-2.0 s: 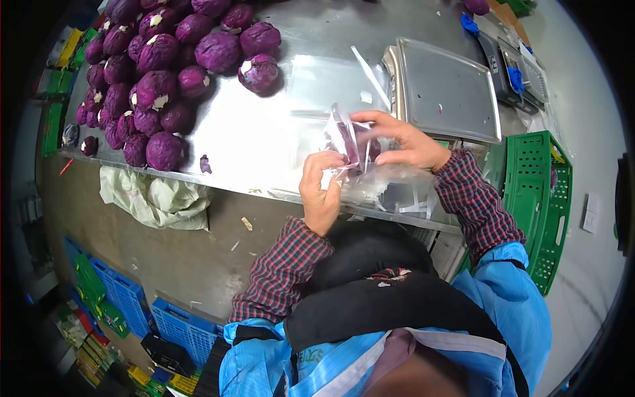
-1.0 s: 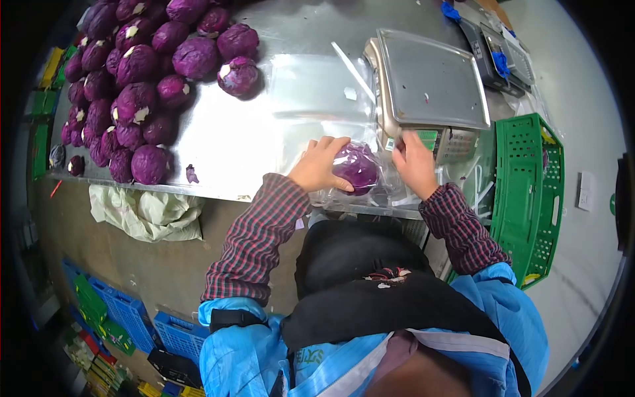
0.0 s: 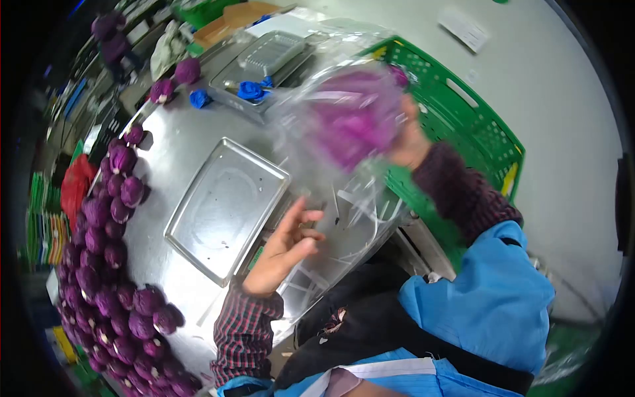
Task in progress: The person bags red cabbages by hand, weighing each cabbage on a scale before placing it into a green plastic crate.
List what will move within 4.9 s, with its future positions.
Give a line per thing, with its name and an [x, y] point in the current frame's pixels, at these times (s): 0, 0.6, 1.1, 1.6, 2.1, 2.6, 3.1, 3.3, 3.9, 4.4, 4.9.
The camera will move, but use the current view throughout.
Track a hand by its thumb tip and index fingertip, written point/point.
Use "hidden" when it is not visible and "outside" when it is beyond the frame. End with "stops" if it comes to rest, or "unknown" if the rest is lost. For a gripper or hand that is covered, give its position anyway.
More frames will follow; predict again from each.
red cabbage in clear bag: [352, 117] [387, 84] hidden hidden hidden [388, 83] stops
round red cabbage: [122, 159] [122, 159] [122, 159] [136, 188] [195, 208] [197, 205] [197, 205] [197, 205] [197, 205] [203, 205] [201, 327]
clear plastic bag: hidden [240, 325] [226, 327] [222, 324] [218, 325] [218, 332] [234, 340] [234, 354] [253, 348] [202, 211] [187, 331]
left hand: [313, 242]/[306, 198] [252, 325]/[245, 323] [234, 328]/[232, 327] [232, 326]/[231, 323] [223, 328]/[219, 325] [229, 338]/[224, 330] [213, 348]/[215, 346] [219, 344]/[213, 340] [243, 340]/[242, 331] [180, 212]/[177, 210] [166, 315]/[168, 315]
right hand: [405, 93]/[355, 99] [362, 101]/[363, 109] [135, 189]/[146, 157] [121, 191]/[130, 179] [199, 235]/[173, 241] [227, 343]/[234, 334] [246, 319]/[245, 310] [256, 363]/[228, 355] [244, 298]/[247, 304] [200, 181]/[204, 177] [208, 317]/[204, 319]

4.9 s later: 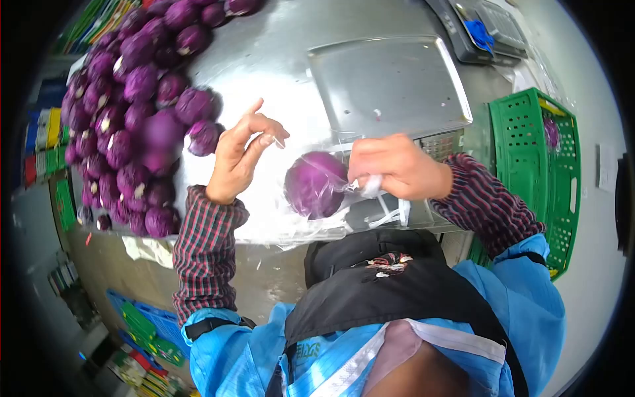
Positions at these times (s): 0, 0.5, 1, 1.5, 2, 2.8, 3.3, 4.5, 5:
round red cabbage: [316, 185] [260, 232] [267, 268] [267, 263] [283, 218] [287, 196] [296, 194] [447, 103] [465, 110]
clear plastic bag: [323, 183] [268, 243] [269, 284] [273, 275] [304, 230] [297, 205] [295, 198] [446, 96] [467, 104]
left hand: [275, 135]/[277, 137] [294, 255]/[289, 246] [293, 296]/[287, 297] [294, 297]/[290, 299] [298, 255]/[287, 251] [301, 211]/[276, 181] [266, 171]/[292, 170] [378, 75]/[345, 65] [450, 102]/[448, 102]
right hand: [370, 184]/[361, 182] [309, 259]/[303, 252] [298, 314]/[290, 308] [567, 278]/[552, 268] [319, 202]/[302, 186] [317, 184]/[323, 169] [311, 194]/[305, 150] [529, 108]/[520, 99] [467, 113]/[466, 77]

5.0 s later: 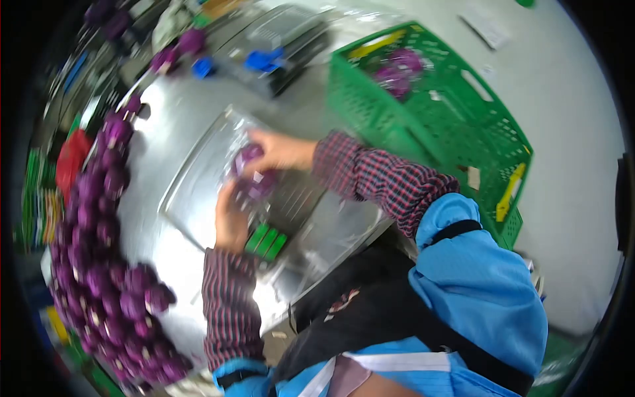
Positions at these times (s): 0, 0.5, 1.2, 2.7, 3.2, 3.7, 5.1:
round red cabbage: [254, 170] [445, 87] hidden hidden hidden hidden [358, 200]
small red cabbage with white stem: [158, 298] [158, 298] [158, 298] [158, 298] [158, 298] [158, 298] [276, 292]
dark red cabbage: [140, 279] [140, 279] [140, 279] [140, 279] [140, 279] [134, 270] [201, 188]
clear plastic bag: [252, 164] [447, 85] hidden hidden hidden hidden [358, 200]
left hand: [233, 182]/[246, 173] [384, 165]/[381, 148] unknown
right hand: [251, 175]/[244, 137] [459, 92]/[451, 78] unknown

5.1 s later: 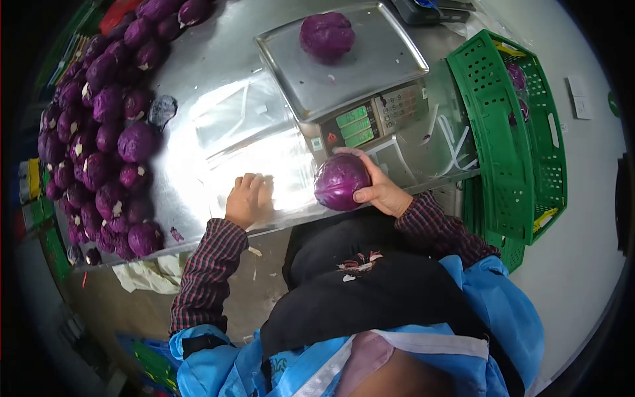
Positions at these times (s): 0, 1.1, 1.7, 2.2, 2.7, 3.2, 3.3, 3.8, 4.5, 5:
small red cabbage with white stem: [341, 182] [250, 177] [233, 166] [227, 162] [202, 174] [251, 165] [253, 171] [253, 182] [225, 179] [228, 171]
clear plastic bag: [270, 179] [244, 183] [242, 176] [237, 176] [214, 184] [255, 176] [259, 181] [255, 188] [231, 184] [231, 176]
left hand: [260, 195]/[263, 176] [239, 199]/[244, 194] [198, 161]/[203, 159] [209, 215]/[193, 216] [156, 196]/[158, 192] [205, 186]/[207, 182] [223, 183]/[224, 181] [225, 206]/[225, 200] [179, 207]/[181, 200] [189, 206]/[191, 196]
right hand: [355, 199]/[339, 151] [243, 180]/[267, 148] [235, 155]/[234, 130] [241, 160]/[225, 144] [206, 146]/[211, 145] [279, 147]/[284, 136] [262, 167]/[253, 134] [256, 169]/[255, 164] [219, 144]/[222, 138] [225, 142]/[227, 139]

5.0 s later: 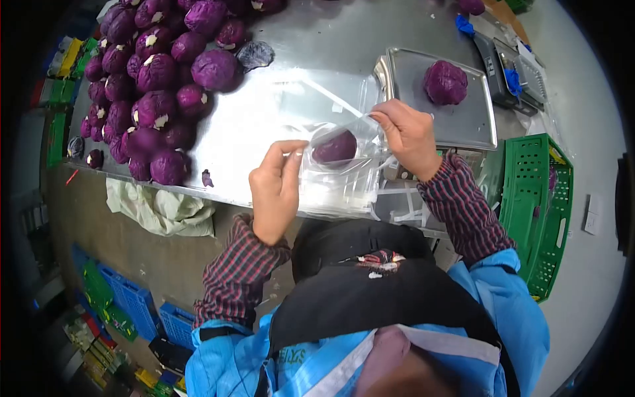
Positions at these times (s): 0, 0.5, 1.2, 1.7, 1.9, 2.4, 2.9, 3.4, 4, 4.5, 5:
small red cabbage with white stem: [334, 147] [329, 156] [323, 152] [319, 149] [319, 141] [327, 159] [327, 159] [327, 159] [323, 161] [322, 155] [297, 131]
dark red cabbage: [444, 83] [442, 83] [361, 172] [298, 164] [295, 162] [310, 193] [310, 193] [310, 193] [307, 194] [303, 186] [280, 158]
clear plastic bag: [339, 154] [341, 159] [342, 190] [315, 165] [316, 171] [319, 199] [319, 196] [325, 194] [324, 189] [319, 178] [285, 149]
left hand: [295, 158]/[301, 151] [308, 166]/[313, 159] [323, 150]/[331, 148] [259, 158]/[269, 156] [259, 185]/[266, 181] [291, 236]/[296, 236] [299, 240]/[297, 238] [281, 240]/[267, 228] [285, 209]/[291, 213] [319, 219]/[314, 193] [274, 158]/[265, 141]
right hand: [379, 126]/[381, 124] [429, 73]/[452, 43] [375, 146]/[342, 144] [362, 154]/[351, 138] [373, 170]/[367, 165] [348, 248]/[343, 235] [301, 259]/[298, 256] [461, 263]/[449, 253] [365, 178]/[360, 188] [353, 177]/[353, 187] [324, 152]/[288, 120]

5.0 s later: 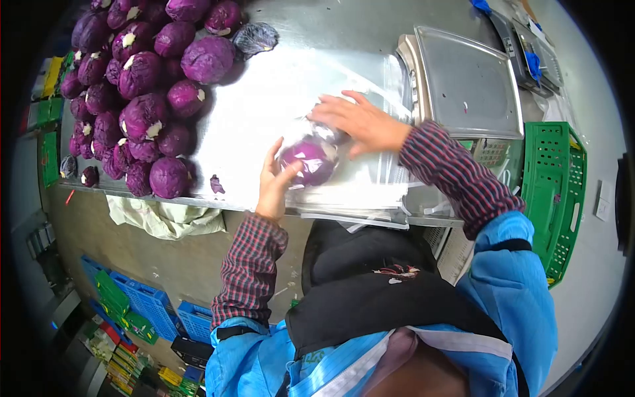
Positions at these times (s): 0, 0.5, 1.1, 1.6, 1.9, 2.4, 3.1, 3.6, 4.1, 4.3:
small red cabbage with white stem: [325, 129] [389, 184] [575, 254] [548, 257] [544, 252] stops
dark red cabbage: [308, 162] [341, 148] [579, 231] [548, 237] stops
large red cabbage: [209, 60] [209, 60] [209, 60] [209, 60] [209, 60] [209, 60] [236, 43] [469, 60] [471, 72] [471, 72]
clear plastic bag: [313, 151] [366, 163] [573, 238] [546, 244] stops
clear plastic bag: [362, 184] [362, 184] [362, 184] [362, 184] [362, 184] [362, 184] [328, 153] [333, 141] [347, 146] [362, 141]
left hand: [300, 163]/[283, 139] [289, 112]/[313, 117] [600, 269]/[589, 275] unknown
right hand: [354, 148]/[312, 115] [401, 205]/[387, 126] [571, 245]/[574, 230] [543, 253]/[548, 237] [567, 219]/[575, 206] [448, 88]/[440, 62] [231, 36]/[240, 28] [461, 66]/[481, 40] [376, 174]/[372, 158] [384, 137]/[381, 133]

